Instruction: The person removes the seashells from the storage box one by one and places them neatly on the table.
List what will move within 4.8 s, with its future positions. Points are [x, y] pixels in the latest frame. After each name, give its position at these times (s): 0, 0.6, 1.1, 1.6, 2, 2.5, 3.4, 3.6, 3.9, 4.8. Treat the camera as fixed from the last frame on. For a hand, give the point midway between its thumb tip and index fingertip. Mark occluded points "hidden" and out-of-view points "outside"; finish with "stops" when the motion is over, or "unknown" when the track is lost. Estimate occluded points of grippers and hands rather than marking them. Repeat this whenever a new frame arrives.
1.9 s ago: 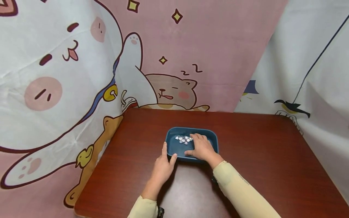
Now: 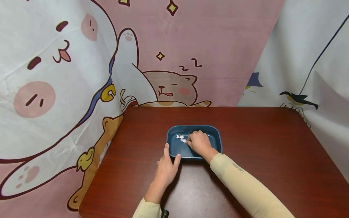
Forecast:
right hand: [191, 143] [191, 144] [191, 145] [190, 144] [190, 142] [194, 134] [197, 137] stops

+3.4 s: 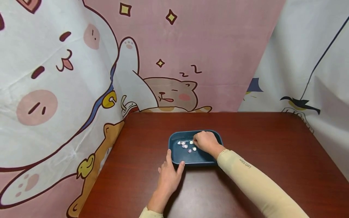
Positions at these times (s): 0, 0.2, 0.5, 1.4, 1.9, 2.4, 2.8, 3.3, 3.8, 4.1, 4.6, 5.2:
right hand: [198, 142] [198, 143] [197, 143] [196, 144] [196, 144] [195, 144] [195, 145] [196, 146] [196, 146] [197, 145] [198, 144] [206, 143]

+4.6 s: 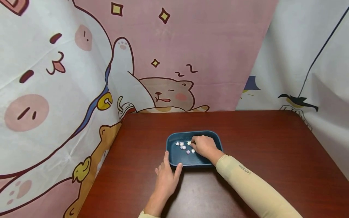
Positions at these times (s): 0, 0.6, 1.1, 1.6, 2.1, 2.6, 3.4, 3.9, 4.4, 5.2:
small pink-purple seashell: hidden [197, 141] [197, 146] [199, 144] [200, 144] [200, 144] [198, 145] [224, 143] stops
right hand: [195, 144] [204, 143] [205, 147] [205, 144] [206, 144] [206, 144] [204, 145] [230, 143] [216, 135] [187, 153]

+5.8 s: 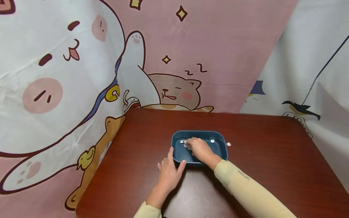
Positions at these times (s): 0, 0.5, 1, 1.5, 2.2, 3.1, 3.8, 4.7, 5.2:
small white-purple seashell: [186, 145] [221, 126] [239, 142] [236, 142] stops
right hand: [191, 148] [225, 126] [243, 142] [240, 141] [238, 140] [195, 133] [186, 144] [189, 147] [189, 147]

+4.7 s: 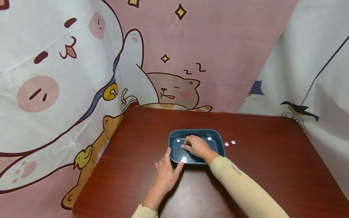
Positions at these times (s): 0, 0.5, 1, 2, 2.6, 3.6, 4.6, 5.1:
small pale pink seashell: [184, 144] [184, 144] [185, 144] [187, 143] [194, 142] [241, 146] [234, 149] [230, 149]
left hand: [180, 156] [179, 155] [178, 145] [174, 141] stops
right hand: [187, 147] [187, 147] [188, 147] [192, 145] [198, 143] [247, 149] [239, 151] [235, 151]

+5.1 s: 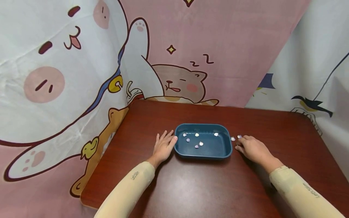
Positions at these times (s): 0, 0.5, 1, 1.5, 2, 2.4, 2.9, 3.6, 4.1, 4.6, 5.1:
right hand: [242, 147] [237, 145] [237, 145] [237, 144] [237, 146] [237, 146] [238, 147] [221, 131] [195, 142] [192, 143] [194, 146]

